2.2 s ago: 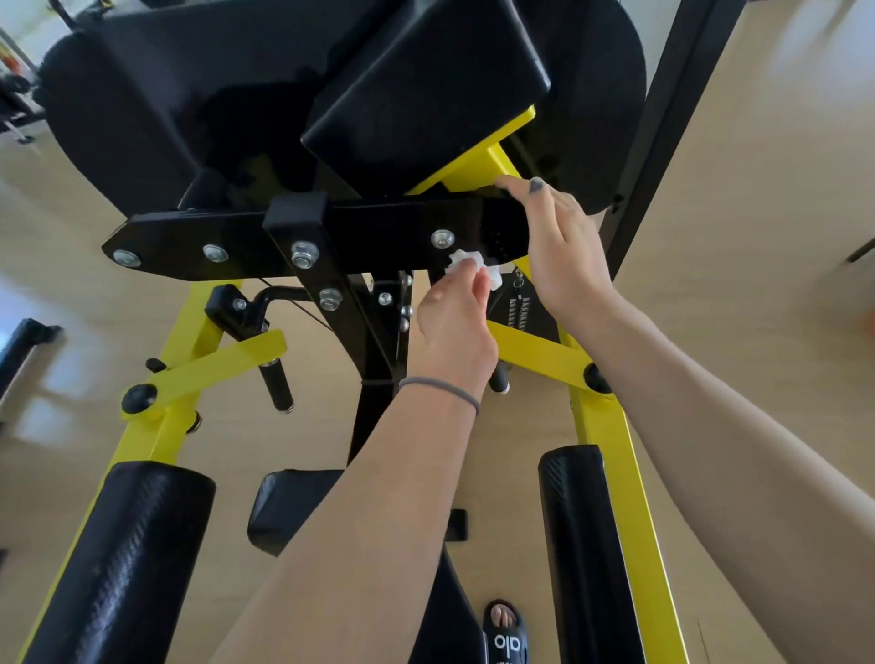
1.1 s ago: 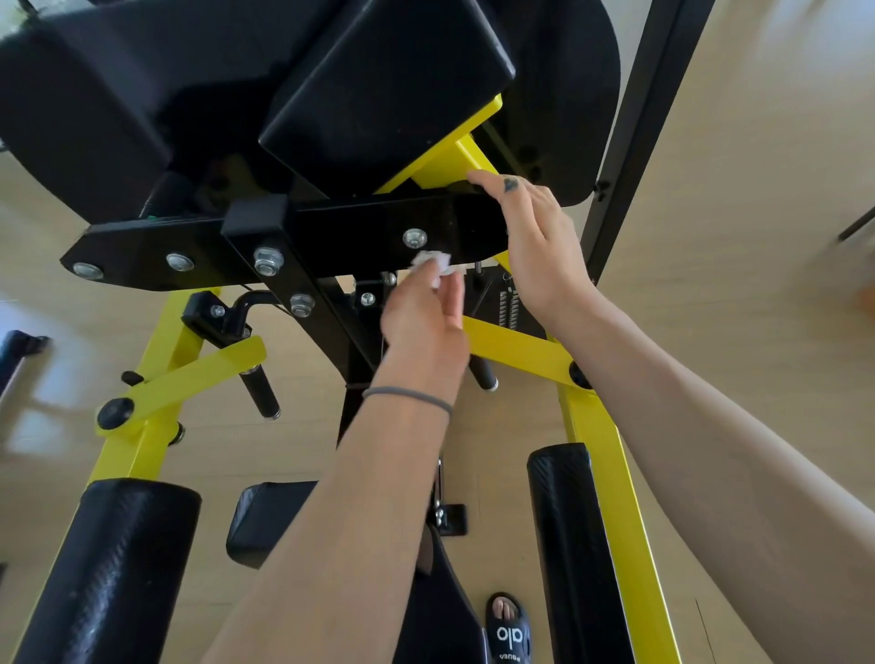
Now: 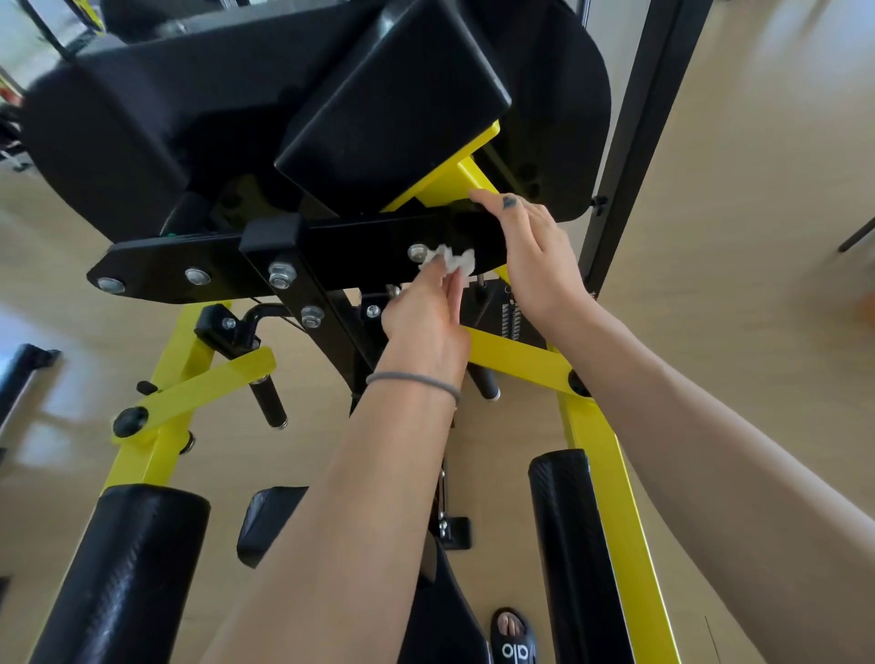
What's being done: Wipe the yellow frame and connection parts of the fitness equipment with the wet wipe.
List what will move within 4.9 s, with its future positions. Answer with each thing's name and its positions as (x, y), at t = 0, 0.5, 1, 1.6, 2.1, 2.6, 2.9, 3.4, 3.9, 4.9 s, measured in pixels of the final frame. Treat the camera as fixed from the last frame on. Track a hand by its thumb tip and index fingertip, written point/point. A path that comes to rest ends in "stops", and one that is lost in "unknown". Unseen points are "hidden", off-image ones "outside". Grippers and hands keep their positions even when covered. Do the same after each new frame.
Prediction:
white wet wipe: (450, 260) (442, 212) (365, 136) (376, 22) outside (359, 7) (370, 30) (336, 113) (377, 165) (442, 116)
left hand: (444, 257)/(447, 264) (439, 214)/(433, 229) (345, 139)/(342, 152) (354, 15)/(388, 21) outside (356, 22)/(376, 8) (355, 30)/(373, 20) (316, 108)/(315, 110) (368, 173)/(373, 195) (420, 105)/(419, 115)
right hand: (516, 199)/(475, 188) (510, 198)/(473, 189) (526, 139)/(495, 144) (455, 33)/outside (464, 37)/outside (464, 41)/outside (458, 40)/outside (460, 40)/outside (452, 39)/outside (534, 127)/(504, 126)

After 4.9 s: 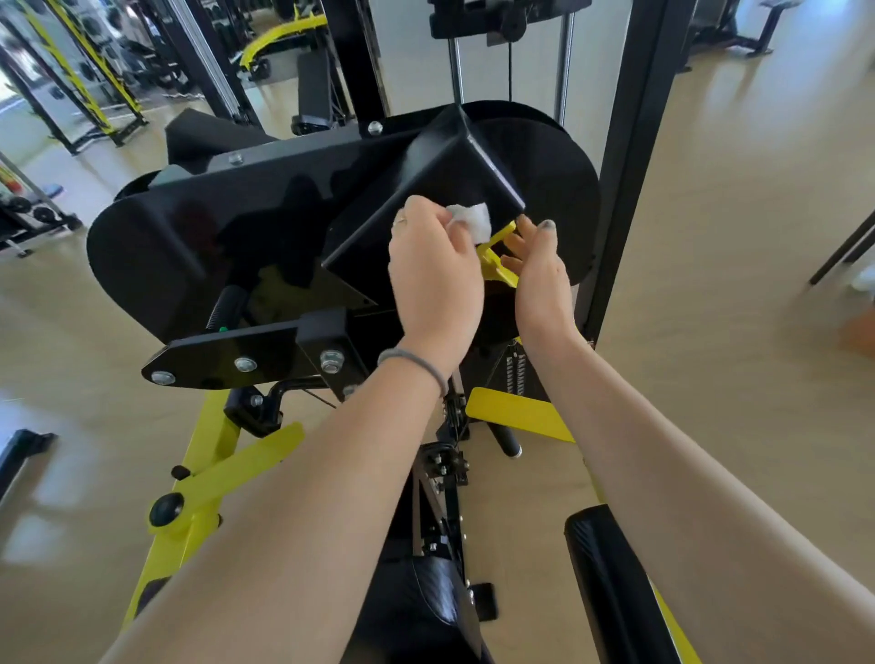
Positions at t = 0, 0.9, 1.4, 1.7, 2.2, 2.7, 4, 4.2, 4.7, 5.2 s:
white wet wipe: (470, 222) (507, 144) (491, 156) (416, 203) (342, 289) (341, 276) (367, 288) (396, 286) (448, 277) (298, 251)
left hand: (452, 215)/(451, 222) (501, 122)/(476, 125) (483, 131)/(482, 136) (403, 202)/(406, 197) (330, 282)/(322, 282) (332, 268)/(316, 269) (350, 277)/(347, 282) (372, 272)/(359, 269) (425, 256)/(406, 252) (266, 219)/(253, 212)
right hand: (546, 224)/(516, 220) (552, 216)/(517, 210) (543, 221)/(519, 216) (527, 225)/(499, 233) (516, 226)/(521, 203) (513, 229)/(517, 206) (502, 223)/(510, 202) (505, 225)/(510, 202) (500, 227)/(509, 206) (501, 225)/(504, 205)

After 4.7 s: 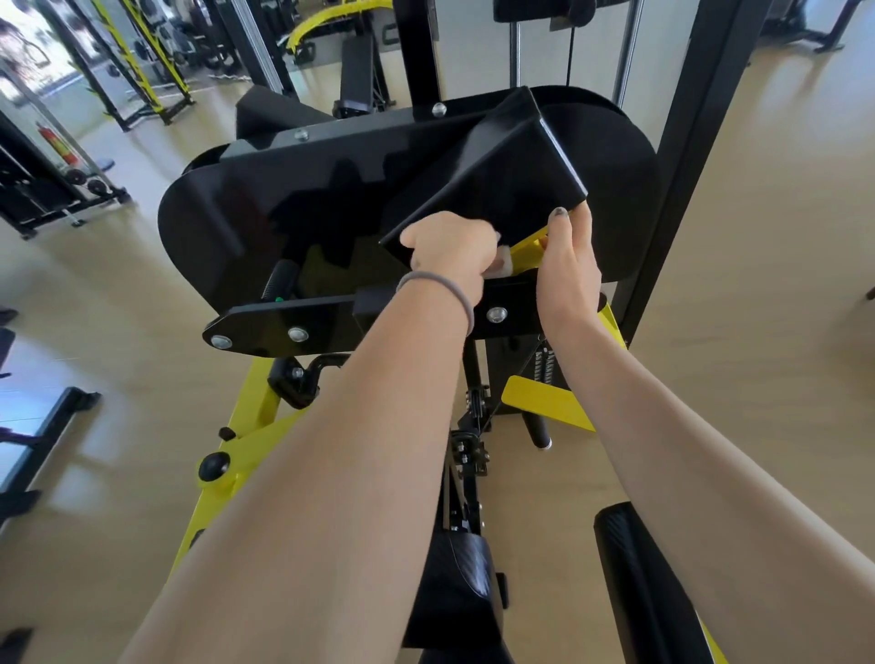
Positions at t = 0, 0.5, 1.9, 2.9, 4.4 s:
white wet wipe: (499, 261) (359, 226) outside (167, 606) (164, 619)
left hand: (479, 240)/(459, 235) (331, 194)/(321, 186) outside/(155, 604) (151, 650)/(173, 622) (154, 646)/(177, 622)
right hand: (559, 214)/(567, 193) (561, 212)/(562, 192) outside/(142, 631) (144, 661)/(193, 591) outside/(183, 604)

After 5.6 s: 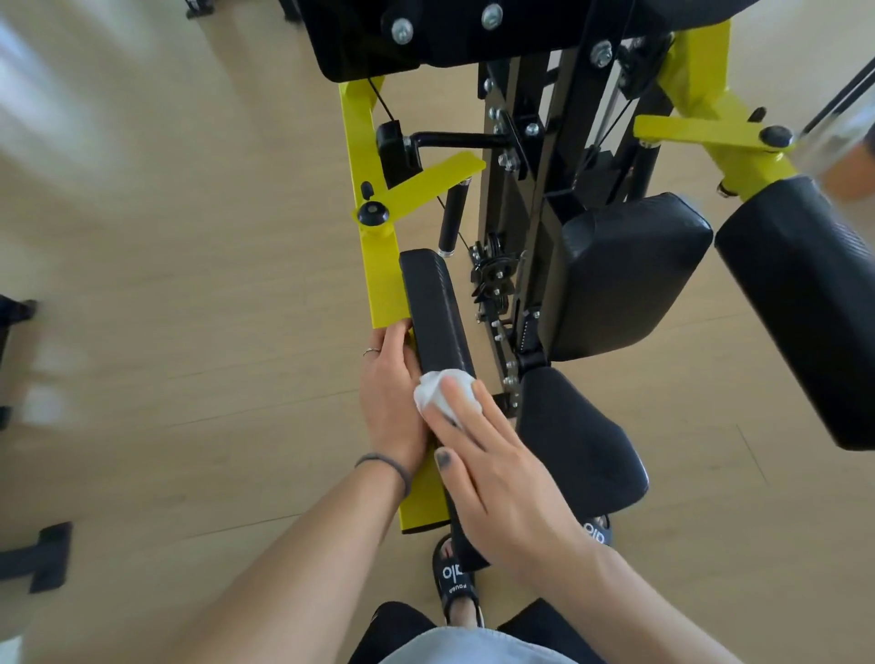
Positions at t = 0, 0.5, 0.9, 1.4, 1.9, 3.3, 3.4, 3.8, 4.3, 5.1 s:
white wet wipe: (446, 393) (447, 373) (428, 242) (458, 378) (450, 428) (496, 421) (509, 459) (489, 442) (503, 415) (469, 323)
left hand: (405, 342)/(410, 326) (402, 340)/(409, 325) (398, 342)/(411, 324) (399, 341)/(410, 328) (399, 343)/(404, 326) (395, 340)/(404, 325) (396, 332)/(405, 320) (406, 311)/(414, 328) (414, 304)/(417, 325) (417, 304)/(420, 326)
right hand: (441, 446)/(420, 395) (448, 426)/(435, 372) (437, 245)/(430, 240) (456, 406)/(434, 366) (438, 484)/(430, 428) (502, 449)/(496, 416) (521, 497)/(510, 452) (494, 499)/(479, 442) (507, 459)/(491, 419) (482, 326)/(458, 325)

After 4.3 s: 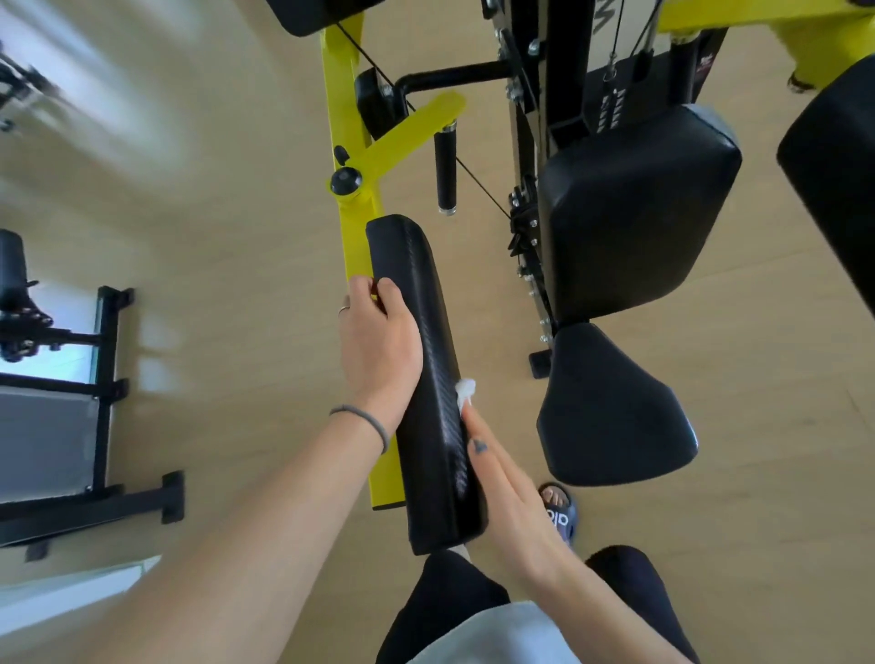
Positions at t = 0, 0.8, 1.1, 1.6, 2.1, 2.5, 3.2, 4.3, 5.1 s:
white wet wipe: (466, 393) (447, 292) (437, 280) (426, 230) (439, 284) (450, 330) (471, 536) (439, 286) hidden
right hand: (466, 440)/(456, 398) (456, 295)/(440, 294) (449, 309)/(436, 284) (432, 254)/(423, 239) (467, 339)/(437, 348) (457, 325)/(427, 335) (508, 459)/(469, 483) (440, 293)/(419, 315) (451, 285)/(415, 325)

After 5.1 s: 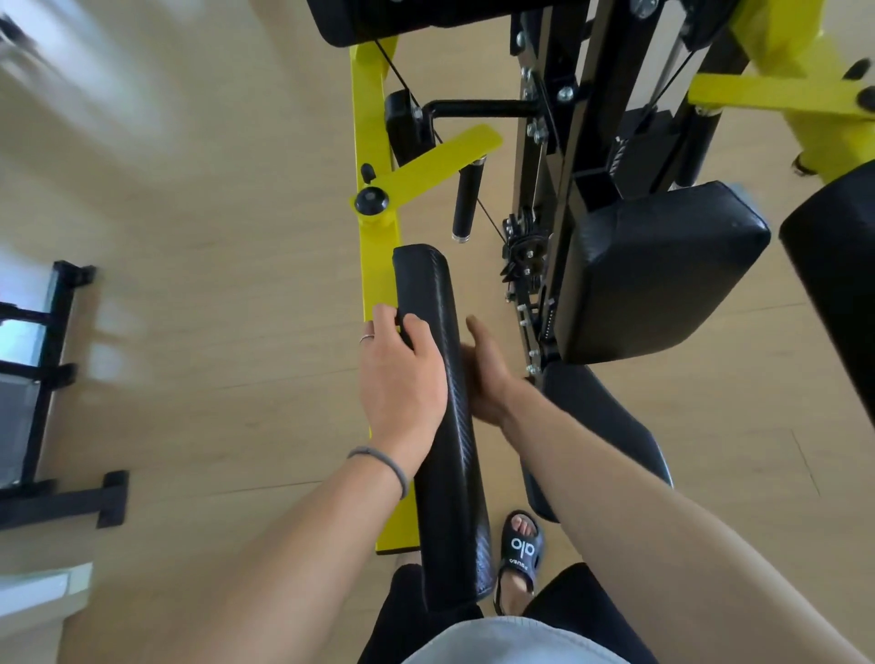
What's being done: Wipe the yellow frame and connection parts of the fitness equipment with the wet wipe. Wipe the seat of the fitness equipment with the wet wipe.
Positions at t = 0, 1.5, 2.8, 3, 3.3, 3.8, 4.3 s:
white wet wipe: hidden (476, 376) (488, 587) (613, 552) (702, 540) (570, 502) (605, 488)
left hand: (399, 316)/(404, 328) (399, 317)/(401, 327) (448, 378)/(404, 330) (560, 449)/(534, 390) (587, 481)/(569, 439) (535, 461)/(530, 447) (526, 452)/(542, 442)
right hand: (467, 318)/(423, 353) (480, 395)/(464, 376) (528, 534)/(496, 546) (657, 537)/(601, 541) (711, 525)/(681, 504) (564, 546)/(559, 507) (586, 517)/(592, 481)

